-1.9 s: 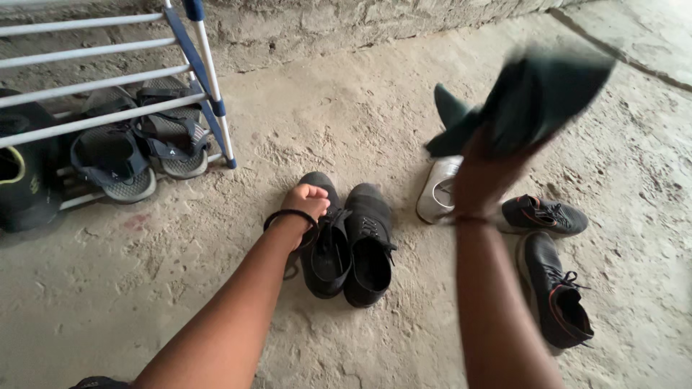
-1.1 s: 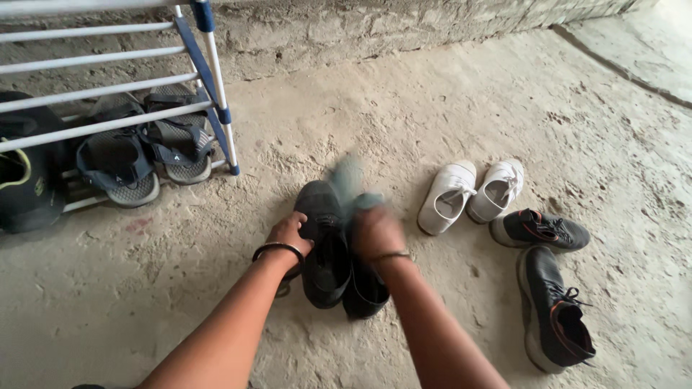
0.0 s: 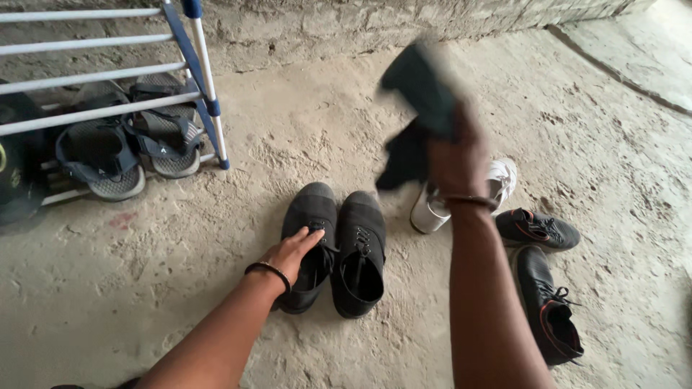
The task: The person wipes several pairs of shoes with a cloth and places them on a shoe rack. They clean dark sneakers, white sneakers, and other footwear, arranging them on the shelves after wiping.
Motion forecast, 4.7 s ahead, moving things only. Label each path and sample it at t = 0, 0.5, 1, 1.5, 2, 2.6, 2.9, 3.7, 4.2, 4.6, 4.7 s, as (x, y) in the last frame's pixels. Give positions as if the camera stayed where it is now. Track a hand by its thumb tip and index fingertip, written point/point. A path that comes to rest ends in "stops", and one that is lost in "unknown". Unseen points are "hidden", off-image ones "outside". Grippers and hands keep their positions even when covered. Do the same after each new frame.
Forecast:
green cloth: (418, 108) (361, 216) (369, 226) (375, 227) (397, 187) (367, 151) (367, 224) (394, 255) (392, 254) (410, 202) (424, 203)
black lace-up shoe: (308, 244) (312, 247) (313, 241) (307, 240) (308, 236) (311, 236) (307, 235) (302, 237) (305, 242) (328, 256) (327, 256)
black lace-up shoe: (359, 253) (359, 253) (359, 253) (359, 253) (359, 253) (359, 253) (359, 253) (339, 270) (345, 317) (387, 308) (400, 325)
left hand: (286, 259)/(321, 232) (300, 264)/(329, 234) (321, 256)/(335, 240) (336, 272)/(336, 273) (318, 257)/(317, 253) (322, 272)/(323, 273) (314, 273)/(318, 272) (312, 274)/(307, 266) (327, 294)/(317, 288) (353, 173)/(353, 184) (356, 170)/(356, 182)
right hand: (437, 139)/(445, 106) (387, 223)/(390, 219) (394, 243)/(391, 215) (380, 244)/(385, 230) (392, 227)/(400, 209) (373, 195)/(369, 175) (387, 252)/(388, 231) (398, 267)/(407, 244) (398, 268)/(403, 234) (426, 243)/(413, 188) (438, 239)/(426, 183)

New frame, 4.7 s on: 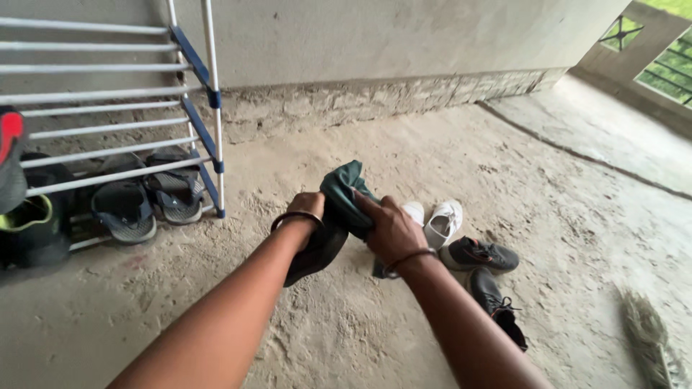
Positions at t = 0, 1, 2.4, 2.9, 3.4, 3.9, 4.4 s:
green cloth: (349, 199) (387, 306) stops
black lace-up shoe: (303, 257) (196, 239) (151, 245) outside outside outside outside
black lace-up shoe: (328, 240) (246, 233) (150, 189) outside outside outside outside
left hand: (319, 196)/(321, 206) (264, 221)/(224, 196) (72, 262)/(92, 241) outside outside unknown
right hand: (368, 226)/(356, 193) (364, 220)/(362, 160) (192, 213)/(190, 164) (54, 92)/(53, 60) (15, 59)/(20, 28) outside outside

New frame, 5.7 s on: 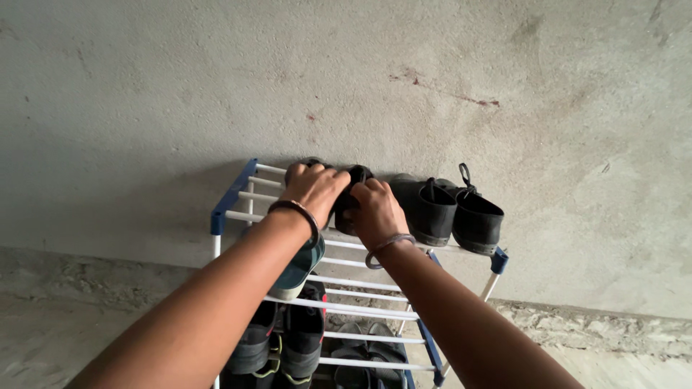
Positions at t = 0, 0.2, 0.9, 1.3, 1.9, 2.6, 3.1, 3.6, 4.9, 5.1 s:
left hand: (326, 197)/(341, 184) (330, 195)/(341, 188) (425, 296)/(441, 295) outside outside outside outside outside outside outside
right hand: (350, 211)/(353, 197) (348, 215)/(353, 194) (482, 298)/(480, 271) outside outside outside outside outside outside outside

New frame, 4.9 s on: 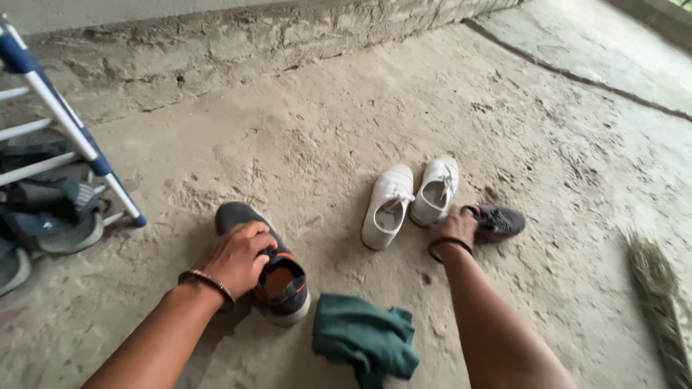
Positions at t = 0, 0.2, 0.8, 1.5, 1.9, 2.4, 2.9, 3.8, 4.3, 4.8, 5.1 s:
green cloth: (365, 338) (365, 338) (365, 338) (365, 338) (365, 338) (365, 338) (350, 357) (169, 303) (205, 296) (146, 286) (182, 232)
dark grey sneaker with orange trim: (265, 263) (269, 257) (248, 283) stops
dark grey sneaker with orange trim: (487, 224) (484, 226) (453, 238) (198, 269) (161, 238) (202, 306) stops
left hand: (265, 257)/(271, 246) (266, 251)/(273, 242) (236, 256)/(241, 243) (103, 323)/(105, 307) (88, 324)/(94, 304) (116, 333)/(121, 317) (179, 314)/(182, 297) (159, 241)/(172, 219) (141, 265)/(135, 240) (134, 267)/(137, 255) (133, 270)/(135, 257)
right hand: (431, 222)/(452, 204) (442, 226)/(474, 203) (432, 219)/(441, 225) (195, 317)/(186, 308) (151, 264)/(153, 259) (221, 299)/(228, 291) (344, 347)/(355, 317) (155, 343)/(190, 204) (210, 284)/(216, 222) (210, 256)/(204, 226) (202, 203)/(184, 167)

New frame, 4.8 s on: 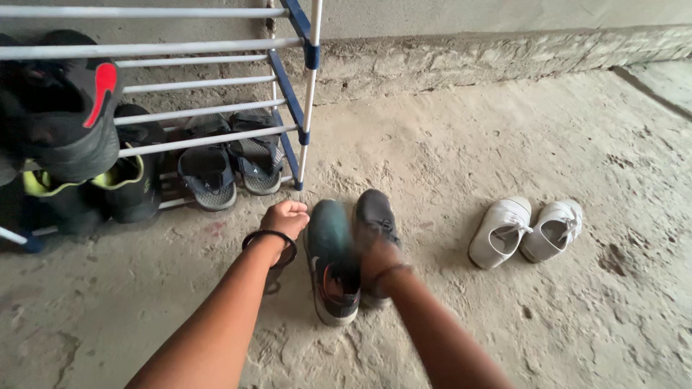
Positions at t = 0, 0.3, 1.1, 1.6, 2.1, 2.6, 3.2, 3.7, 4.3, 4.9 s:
green cloth: (331, 232) (376, 197) (487, 105) (446, 146) (390, 238) (393, 239) (385, 269) (461, 124) (411, 187) (396, 231)
dark grey sneaker with orange trim: (375, 240) (375, 240) (375, 240) (375, 240) (375, 240) (375, 240) (375, 240) (366, 277) (368, 278) (344, 282)
dark grey sneaker with orange trim: (333, 268) (333, 268) (333, 268) (333, 268) (333, 268) (333, 268) (330, 262) (327, 253) (329, 252) (321, 241)
left hand: (307, 219)/(307, 212) (303, 222)/(303, 214) (326, 234)/(325, 224) (331, 238)/(332, 228) (339, 267)/(341, 235) (349, 274)/(349, 236) (337, 246)/(336, 243) (354, 296)/(345, 291) (355, 289)/(347, 279) (315, 283)/(315, 271)
right hand: (371, 225)/(371, 201) (387, 181)/(379, 153) (477, 142)/(502, 116) (468, 148)/(471, 108) (405, 255)/(401, 235) (383, 285)/(410, 254) (379, 295)/(391, 271) (461, 155)/(493, 120) (417, 194)/(422, 187) (403, 213)/(399, 188)

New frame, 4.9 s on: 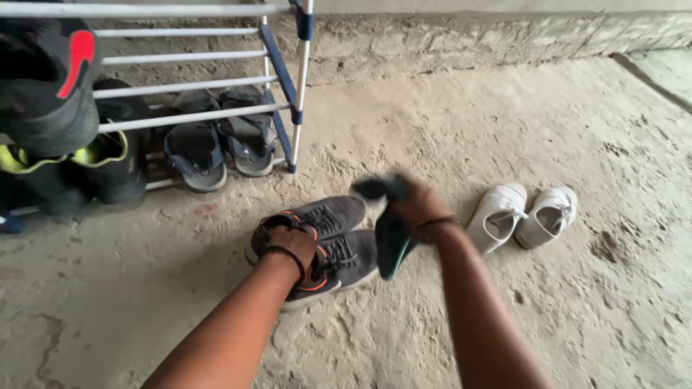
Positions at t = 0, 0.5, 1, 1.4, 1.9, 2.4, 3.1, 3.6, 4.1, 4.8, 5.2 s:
green cloth: (387, 216) (347, 222) (341, 222) (370, 225) (383, 240) (428, 124) (400, 195) (380, 290) (358, 227) (379, 125) (289, 208)
dark grey sneaker with orange trim: (333, 267) (325, 273) (323, 271) (328, 272) (325, 277) (339, 265) (332, 267) (322, 269) (324, 274) (298, 278) (298, 278)
dark grey sneaker with orange trim: (309, 225) (290, 228) (286, 225) (289, 234) (277, 242) (277, 242) (277, 242) (277, 242) (277, 242) (277, 242) (243, 250)
left hand: (303, 267)/(303, 255) (299, 260)/(301, 261) (299, 261)/(303, 258) (301, 284)/(297, 264) (299, 319)/(292, 286) (344, 238)/(338, 228) (331, 241)/(326, 235) (322, 254)/(319, 246) (303, 287)/(302, 277) (256, 243)/(261, 238) (266, 253)/(259, 224)
right hand: (395, 198)/(392, 172) (359, 249)/(349, 221) (348, 250)/(330, 215) (383, 241)/(379, 200) (391, 255)/(394, 224) (435, 129)/(448, 113) (417, 181)/(415, 152) (388, 277)/(384, 265) (384, 252)/(380, 237) (356, 169)/(361, 161) (306, 227)/(302, 210)

